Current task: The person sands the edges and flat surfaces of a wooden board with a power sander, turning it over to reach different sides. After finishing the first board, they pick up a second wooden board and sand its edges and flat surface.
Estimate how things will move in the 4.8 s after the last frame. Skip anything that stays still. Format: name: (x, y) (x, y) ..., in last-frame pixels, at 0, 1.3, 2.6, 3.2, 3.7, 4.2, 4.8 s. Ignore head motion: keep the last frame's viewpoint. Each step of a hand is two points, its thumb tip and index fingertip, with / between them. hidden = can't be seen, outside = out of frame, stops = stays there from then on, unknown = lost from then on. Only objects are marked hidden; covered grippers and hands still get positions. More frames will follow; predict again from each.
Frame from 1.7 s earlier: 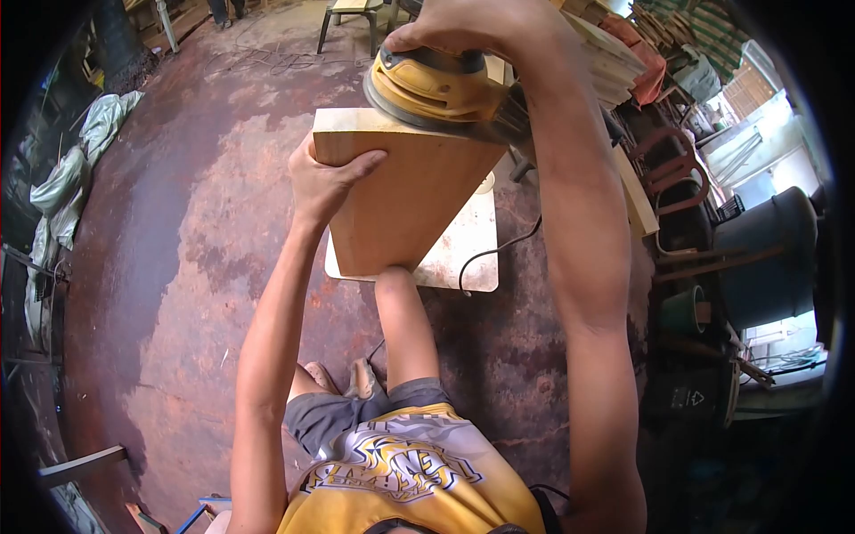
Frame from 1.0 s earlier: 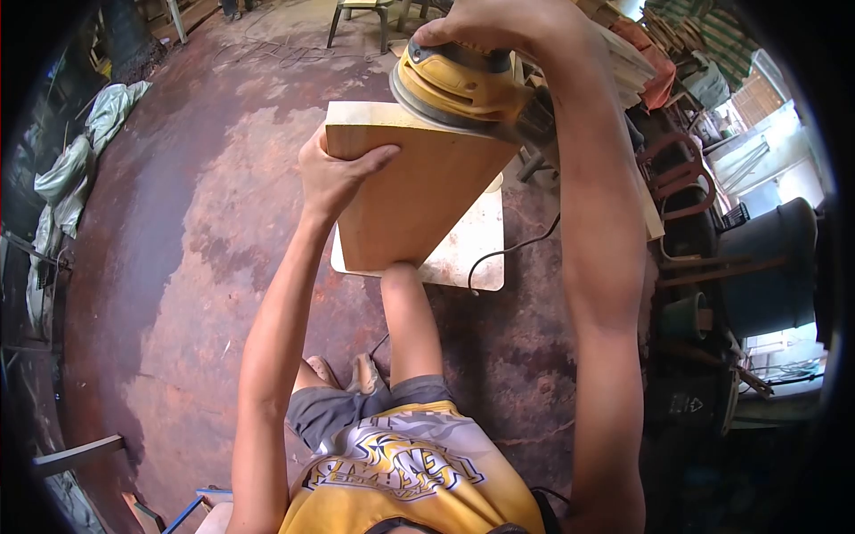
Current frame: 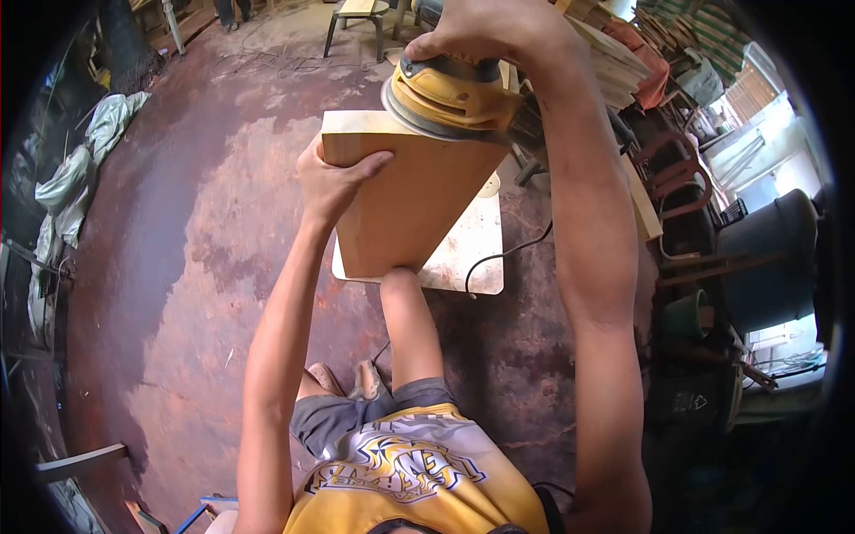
thick wooden board: (403, 194) (404, 196) (459, 212) (454, 193) (443, 192) (448, 185) (446, 181)
yellow orbital power sander: (452, 92) (500, 102) (549, 82) (559, 129) (532, 127) (581, 135) (572, 127)
left hand: (387, 147)/(366, 129) (373, 148)/(350, 130) (437, 185)/(415, 154) (428, 140)/(408, 123) (434, 137)/(417, 121) (432, 132)/(414, 120) (429, 134)/(409, 120)
right hand: (423, 53)/outside (479, 64)/(500, 40) (552, 67)/outside (574, 116)/(556, 41) (525, 86)/(524, 10) (575, 105)/(578, 44) (569, 96)/(575, 33)

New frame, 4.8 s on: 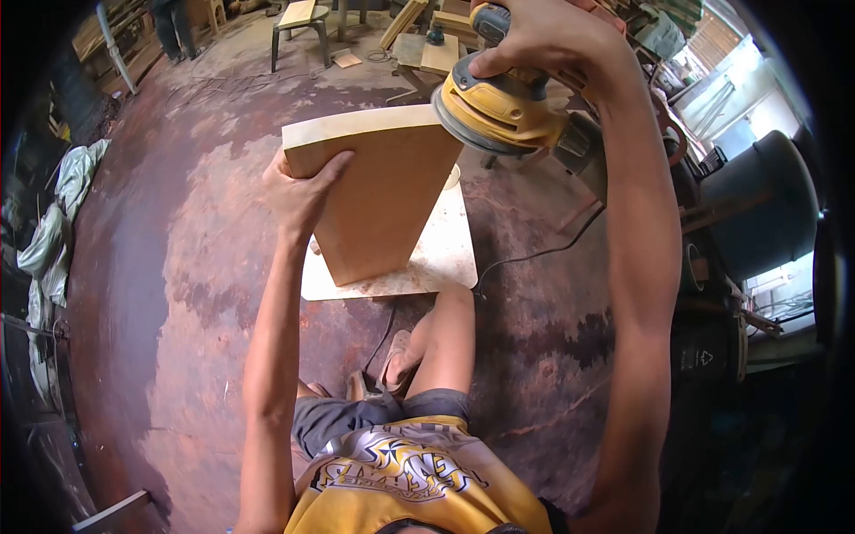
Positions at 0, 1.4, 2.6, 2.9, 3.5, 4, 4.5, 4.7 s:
thick wooden board: (374, 194) (368, 200) (363, 202) stops
yellow orbital power sander: (500, 107) (373, 88) (328, 99) (316, 104) (303, 107) stops
right hand: (485, 71)/outside (335, 63)/outside (277, 69)/(283, 8) (275, 55)/(276, 15) (267, 53)/(268, 30) (262, 53)/(262, 30) (265, 48)/(257, 13) (262, 52)/(254, 15)

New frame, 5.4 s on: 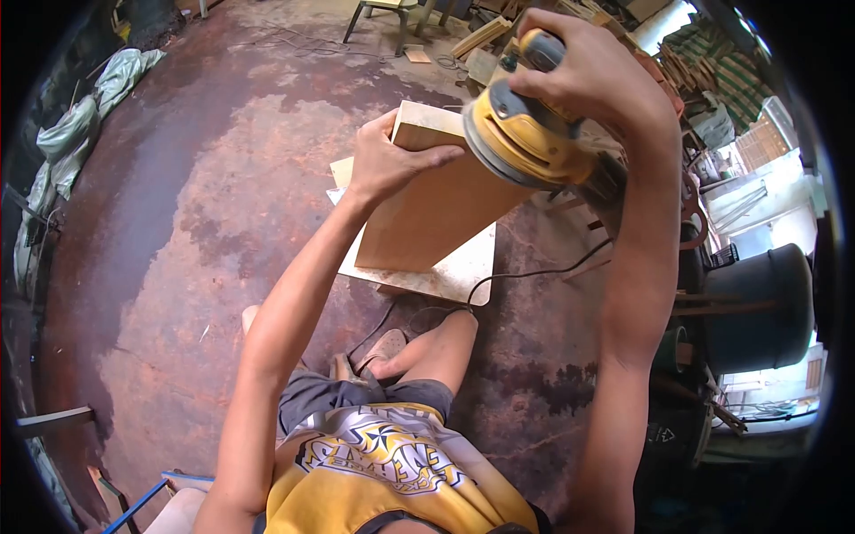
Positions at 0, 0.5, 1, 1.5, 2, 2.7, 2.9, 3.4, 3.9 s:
thick wooden board: (438, 198) (442, 197) (435, 200) (434, 202) (425, 200) (424, 204) (424, 200) (436, 198) (455, 198)
yellow orbital power sander: (529, 132) (543, 143) (516, 138) (506, 141) (490, 128) (471, 129) (515, 135) (490, 111) (554, 131)
right hand: (522, 80)/(532, 38) (537, 98)/(548, 57) (515, 89)/(527, 53) (503, 84)/(524, 49) (479, 70)/(493, 34) (458, 84)/(479, 31) (507, 84)/(523, 40) (478, 59)/(490, 15) (552, 83)/(560, 34)

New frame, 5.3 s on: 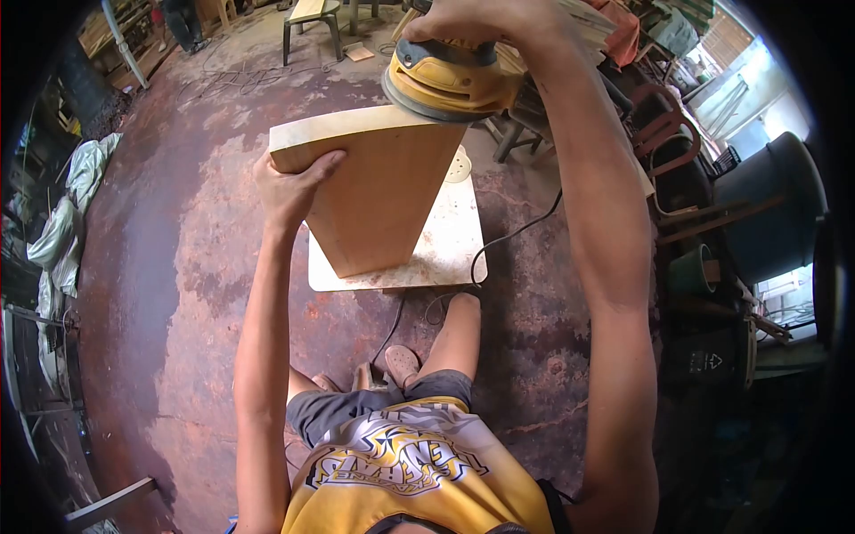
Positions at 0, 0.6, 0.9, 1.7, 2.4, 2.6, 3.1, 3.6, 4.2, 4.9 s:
thick wooden board: (374, 191) (368, 190) (366, 191) (362, 197) (354, 206) (357, 217) (382, 261) (424, 250) (398, 262) (388, 263)
yellow orbital power sander: (449, 77) (417, 74) (410, 76) (440, 78) (317, 117) (329, 122) (596, 292) (548, 382) (564, 325) (492, 255)
left hand: (339, 149)/(322, 136) (335, 152)/(317, 138) (333, 153)/(316, 140) (327, 155)/(309, 143) (320, 162)/(300, 149) (327, 177)/(305, 161) (344, 272)/(314, 244) (389, 259)/(362, 226) (451, 262)/(429, 238) (417, 265)/(400, 245)
right hand: (427, 28)/outside (395, 16)/outside (386, 20)/outside (418, 21)/outside (295, 90)/(268, 32) (302, 91)/(268, 31) (603, 284)/(612, 244) (552, 375)/(568, 355) (566, 325)/(581, 299) (490, 242)/(485, 207)

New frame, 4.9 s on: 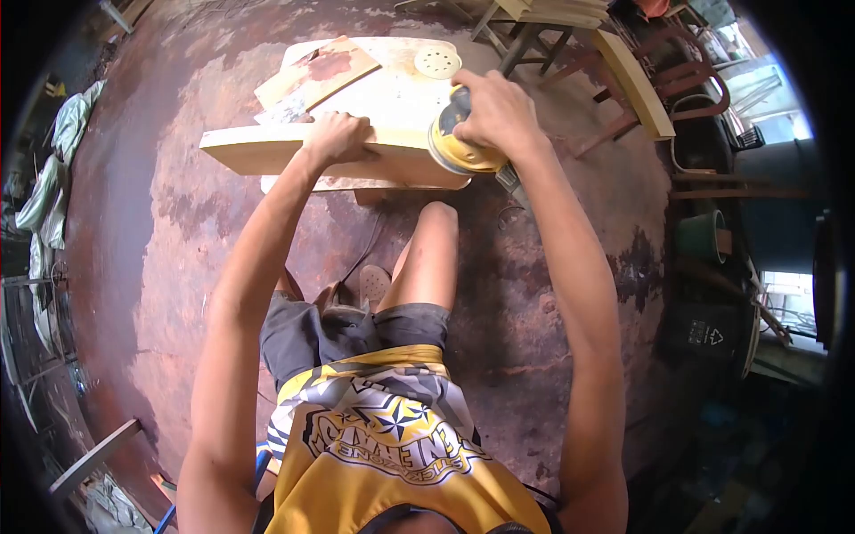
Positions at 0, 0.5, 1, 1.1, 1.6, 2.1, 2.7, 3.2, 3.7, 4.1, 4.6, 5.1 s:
yellow orbital power sander: (465, 138) (459, 122) (474, 123) (472, 122) (464, 123) (467, 124) (468, 122) (476, 122) (453, 118) (449, 118) (464, 122) (443, 118)
right hand: (461, 120)/(456, 77) (450, 98)/(463, 60) (477, 105)/(486, 74) (475, 103)/(484, 72) (462, 104)/(475, 73) (462, 98)/(474, 63) (458, 98)/(478, 68) (469, 97)/(489, 68) (448, 94)/(464, 63) (444, 87)/(459, 60) (458, 92)/(479, 65) (433, 90)/(453, 61)

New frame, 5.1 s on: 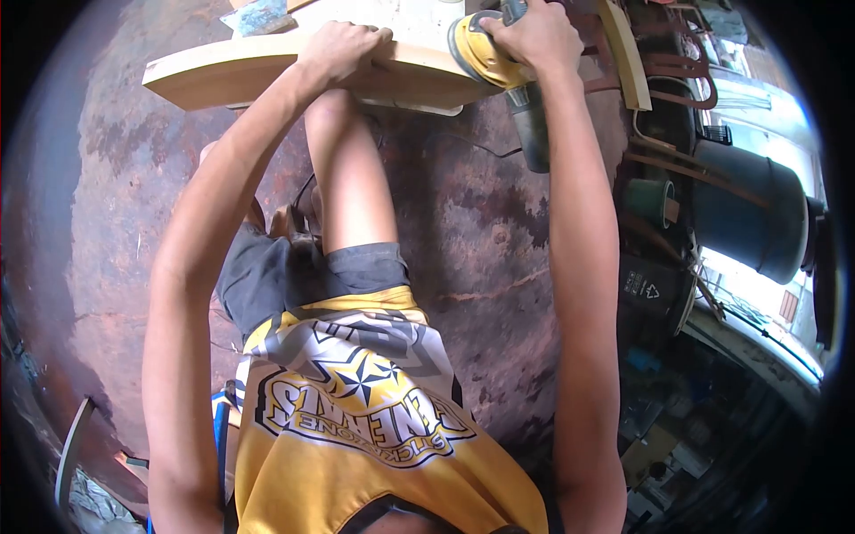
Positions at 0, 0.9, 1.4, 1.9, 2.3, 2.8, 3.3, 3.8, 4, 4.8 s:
thick wooden board: (334, 69) (305, 64) (280, 67) (292, 68) (294, 69) (278, 73) (267, 78) (324, 73) (323, 71) (304, 72)
yellow orbital power sander: (489, 49) (386, 21) (318, 18) (283, 20) (250, 28) (174, 51) (146, 69) (250, 5) (244, 29) (406, 25)
left hand: (382, 60)/(371, 38) (208, 67)/(211, 44) (216, 80)/(236, 52) (200, 90)/(173, 71) (199, 85)/(168, 76) (202, 85)/(166, 71) (201, 87)/(166, 72) (198, 87)/(169, 79) stops
right hand: (490, 19)/outside outside outside outside outside (164, 18)/outside (129, 23)/(127, 2) (163, 20)/outside outside outside

